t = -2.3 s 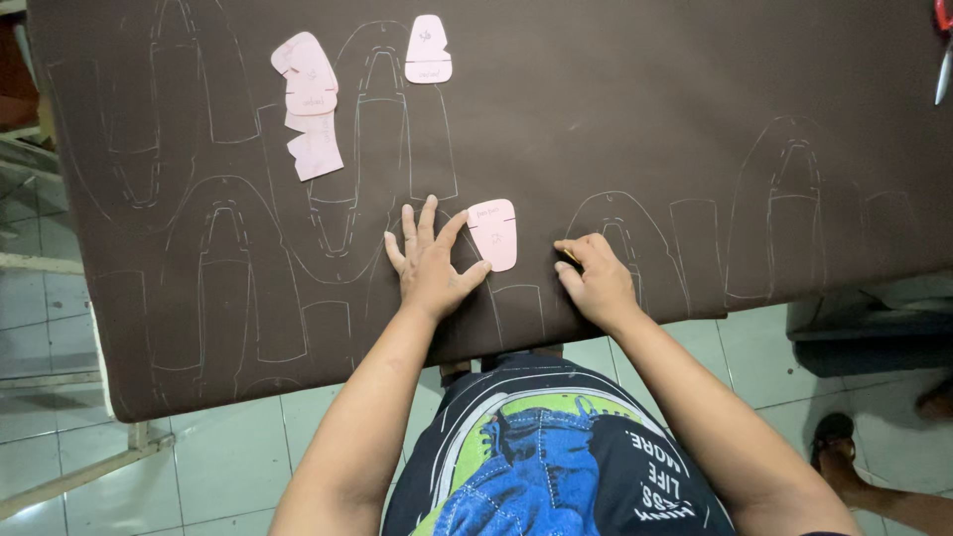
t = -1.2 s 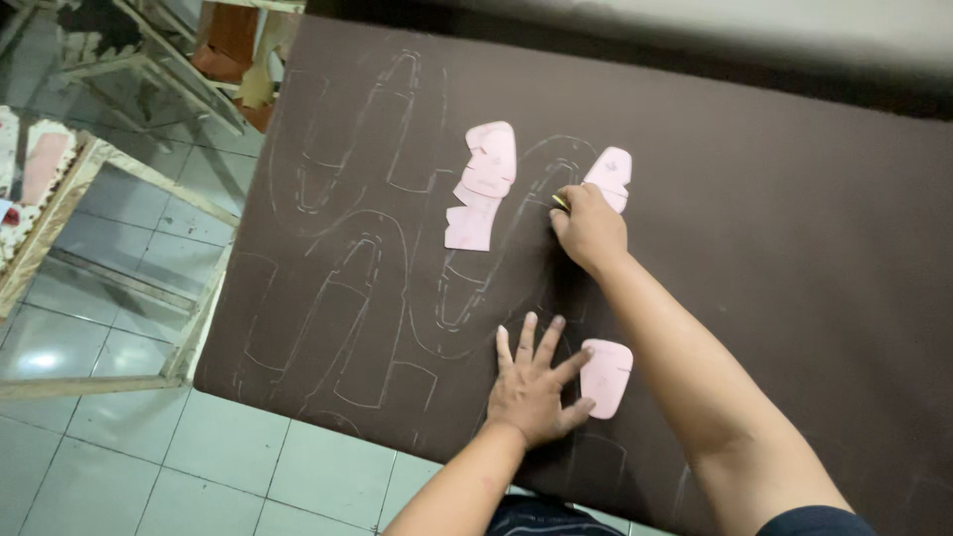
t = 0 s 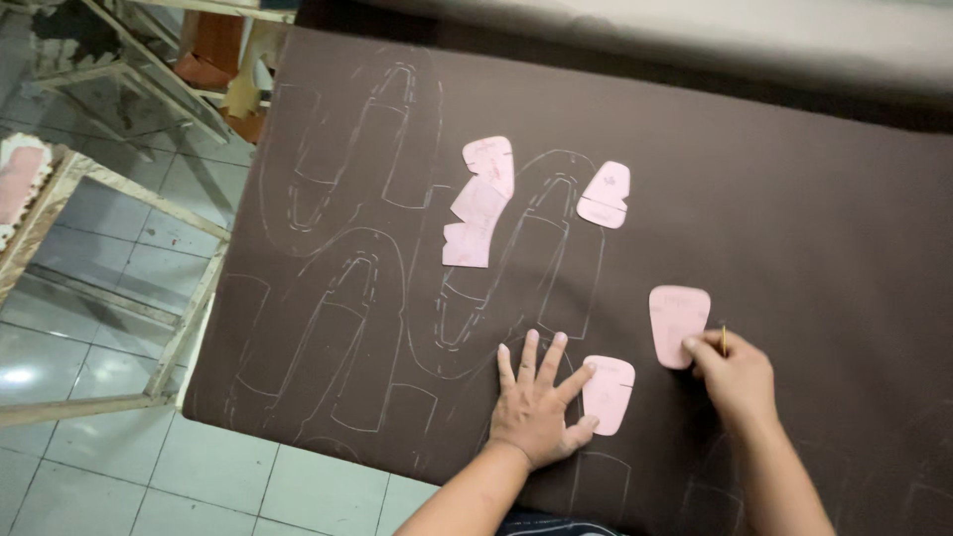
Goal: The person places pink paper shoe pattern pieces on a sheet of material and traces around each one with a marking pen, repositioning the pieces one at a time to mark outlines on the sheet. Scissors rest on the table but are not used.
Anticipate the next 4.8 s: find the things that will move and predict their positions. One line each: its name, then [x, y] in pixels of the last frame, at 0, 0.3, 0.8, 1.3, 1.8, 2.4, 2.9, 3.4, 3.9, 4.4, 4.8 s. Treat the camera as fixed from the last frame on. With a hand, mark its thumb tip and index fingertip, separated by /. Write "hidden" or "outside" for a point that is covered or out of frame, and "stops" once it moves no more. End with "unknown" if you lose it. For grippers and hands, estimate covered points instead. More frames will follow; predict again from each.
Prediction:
pink pattern piece with deep V-notch: [677, 325] [666, 387] [644, 404] [650, 407] [650, 407] [653, 411] [662, 289] stops
thin yellow marking pen: [724, 341] [703, 413] [674, 430] [666, 417] [667, 420] hidden hidden [628, 394] hidden hidden hidden
left hand: [594, 424]/[590, 365] [584, 418]/[581, 361] [576, 414]/[574, 355] [575, 416]/[572, 355] [576, 421]/[571, 350] [578, 420]/[571, 349] [574, 419]/[561, 348] [568, 410]/[560, 354] [565, 404]/[566, 355] [557, 397]/[566, 353] [574, 407]/[567, 354]
right hand: [690, 341]/[689, 344] [675, 411]/[681, 405] [643, 425]/[657, 424] [624, 443]/[665, 378] [622, 442]/[673, 378] [637, 419]/[666, 371] [635, 387]/[655, 355] [602, 435]/[623, 372] [597, 428]/[620, 370] stops

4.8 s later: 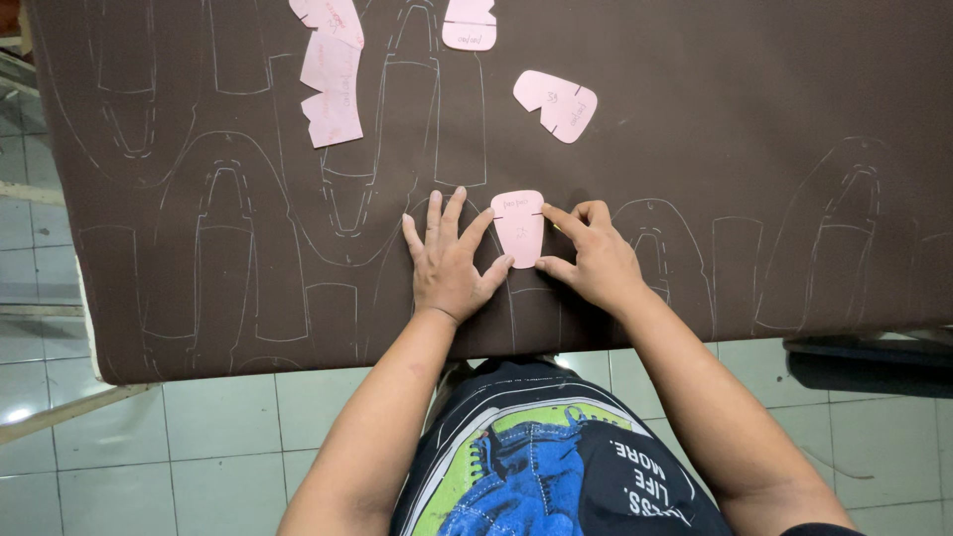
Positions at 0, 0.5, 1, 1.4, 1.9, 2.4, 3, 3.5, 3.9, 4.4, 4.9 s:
thin yellow marking pen: hidden [579, 191] [561, 199] [559, 199] stops
left hand: [510, 261]/[490, 212] [513, 276]/[488, 214] [517, 273]/[489, 212] [519, 273]/[488, 212] [516, 271]/[486, 202] [514, 268]/[487, 201] [506, 264]/[487, 201] [506, 263]/[487, 214] [508, 263]/[490, 217] [509, 262]/[503, 235] [509, 264]/[487, 212]
right hand: [539, 269]/[546, 208] [572, 208]/[565, 181] [551, 220]/[543, 194] [550, 220]/[541, 193] [543, 245]/[539, 192] stops

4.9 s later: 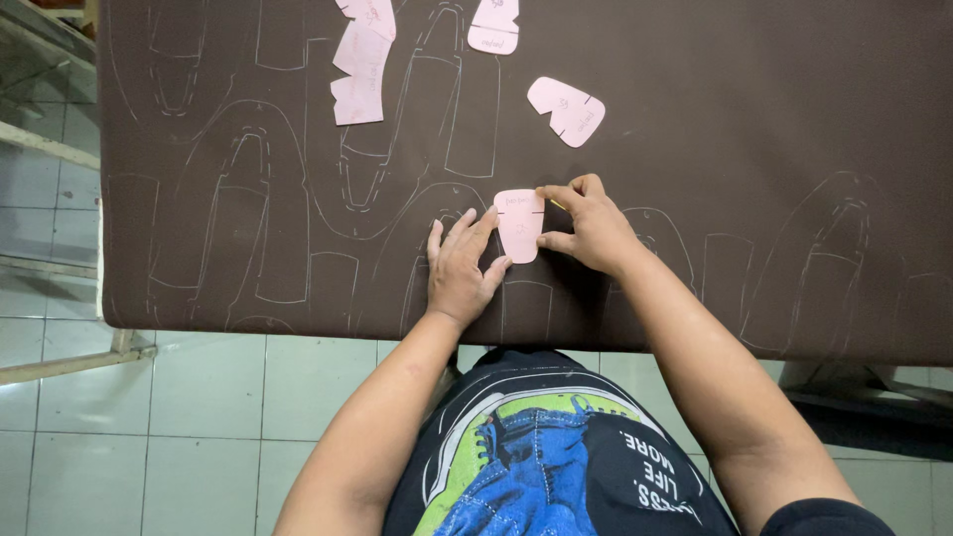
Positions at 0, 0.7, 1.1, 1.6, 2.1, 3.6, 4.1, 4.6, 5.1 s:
pink notched pattern piece with red writing: [369, 12] [369, 12] [369, 12] [369, 12] [385, 10] [564, 233] stops
thin yellow marking pen: [557, 204] [603, 135] [521, 72] [435, 1] outside [598, 195] [595, 197] stops
left hand: [508, 263]/[492, 210] [513, 265]/[513, 246] [519, 274]/[519, 251] [529, 286]/[529, 260] [530, 290]/[531, 262] [502, 274]/[505, 249] [502, 274]/[503, 249] [501, 274]/[504, 250] [516, 271]/[503, 247]
right hand: [542, 245]/[543, 192] [574, 153]/[605, 116] [509, 92]/[520, 65] [434, 29]/outside [403, 38]/outside [587, 214]/[587, 210] stops

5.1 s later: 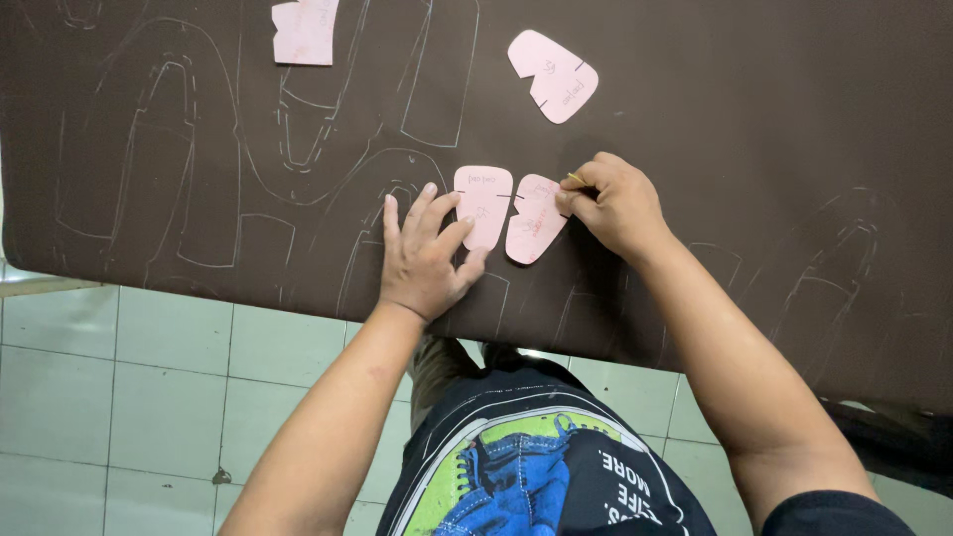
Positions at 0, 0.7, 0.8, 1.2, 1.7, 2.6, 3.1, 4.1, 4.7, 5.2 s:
pink notched pattern piece with red writing: [535, 217] [537, 220] [536, 220] [538, 224] [530, 226] [379, 224] stops
thin yellow marking pen: [575, 179] [573, 184] [576, 191] [579, 213] [584, 214] [484, 227] [483, 182] [511, 161] [543, 197] [551, 199]
left hand: [483, 252]/[471, 224] [507, 252]/[470, 223] [506, 252]/[471, 223] [506, 250]/[472, 222] [477, 263]/[478, 234] [525, 286]/[525, 279] [531, 264]/[517, 220] [517, 253]/[518, 239] [503, 243]/[505, 234] [495, 241]/[501, 237]
right hand: [562, 197]/[568, 192] [561, 198]/[566, 185] [561, 200]/[563, 186] [559, 217]/[571, 190] [556, 237]/[580, 194] [482, 230]/[490, 227] [495, 210]/[485, 187] [508, 164]/[510, 163] [542, 200]/[546, 195] [546, 197]/[550, 194]

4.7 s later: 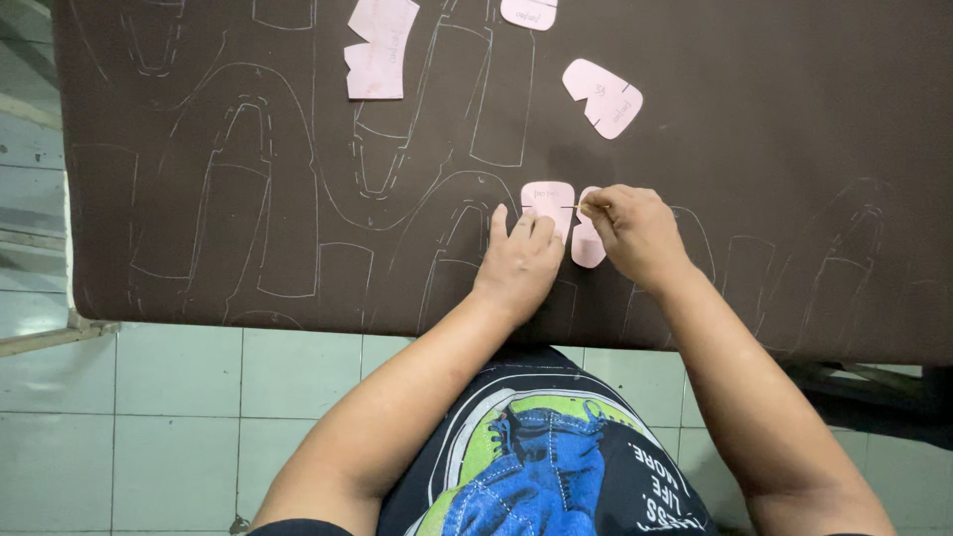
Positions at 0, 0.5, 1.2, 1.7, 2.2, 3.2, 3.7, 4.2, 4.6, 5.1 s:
pink notched pattern piece with red writing: [590, 231] [590, 231] [590, 231] [590, 231] [602, 228] [681, 129] stops
thin yellow marking pen: [585, 207] [595, 208] [569, 262] [540, 253] [559, 244] [594, 227] [602, 237] stops
left hand: [549, 252]/[549, 244] [542, 251]/[547, 247] [523, 238]/[546, 239] [530, 241]/[542, 240] [535, 255]/[549, 189] [499, 240]/[494, 212] [515, 269]/[525, 241] stops
right hand: [585, 210]/[588, 205] [591, 206]/[592, 203] [568, 268]/[570, 261] [541, 260]/[540, 255] [585, 250]/[616, 191] [577, 242]/[572, 209] [583, 246]/[577, 221] [585, 247]/[579, 227] stops

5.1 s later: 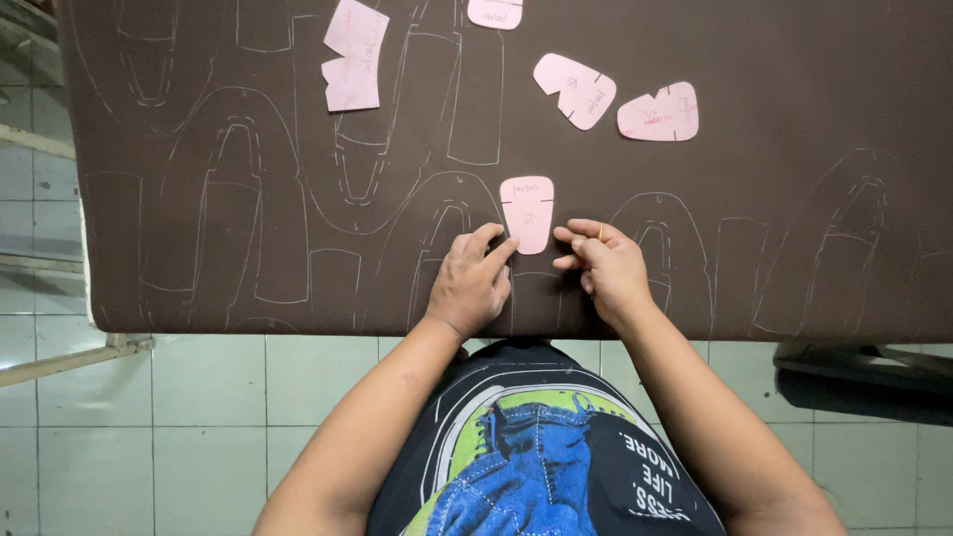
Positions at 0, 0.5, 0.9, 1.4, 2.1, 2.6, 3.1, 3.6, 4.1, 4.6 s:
pink tapered pattern piece with two slits: [527, 214] [528, 214] [528, 215] [527, 214] [481, 244] [475, 240] [408, 253] [443, 236] [456, 230] [505, 218]
thin yellow marking pen: [600, 234] [595, 235] [596, 234] [567, 241] [601, 235] [602, 235] [606, 238] [609, 244] [597, 248] [772, 249]
left hand: [505, 271]/[516, 241] [505, 272]/[516, 242] [506, 272]/[517, 242] [505, 274]/[515, 244] [462, 264]/[475, 247] [453, 255]/[471, 229] [415, 236]/[479, 217] [453, 218]/[510, 215] [458, 221]/[505, 227] [488, 208]/[508, 231]
right hand: [577, 241]/[571, 224] [573, 242]/[564, 226] [569, 241]/[565, 224] [539, 240]/[537, 240] [590, 244]/[597, 229] [589, 241]/[595, 227] [592, 243]/[597, 229] [594, 249]/[601, 236] [583, 254]/[590, 240] [758, 247]/[774, 236]

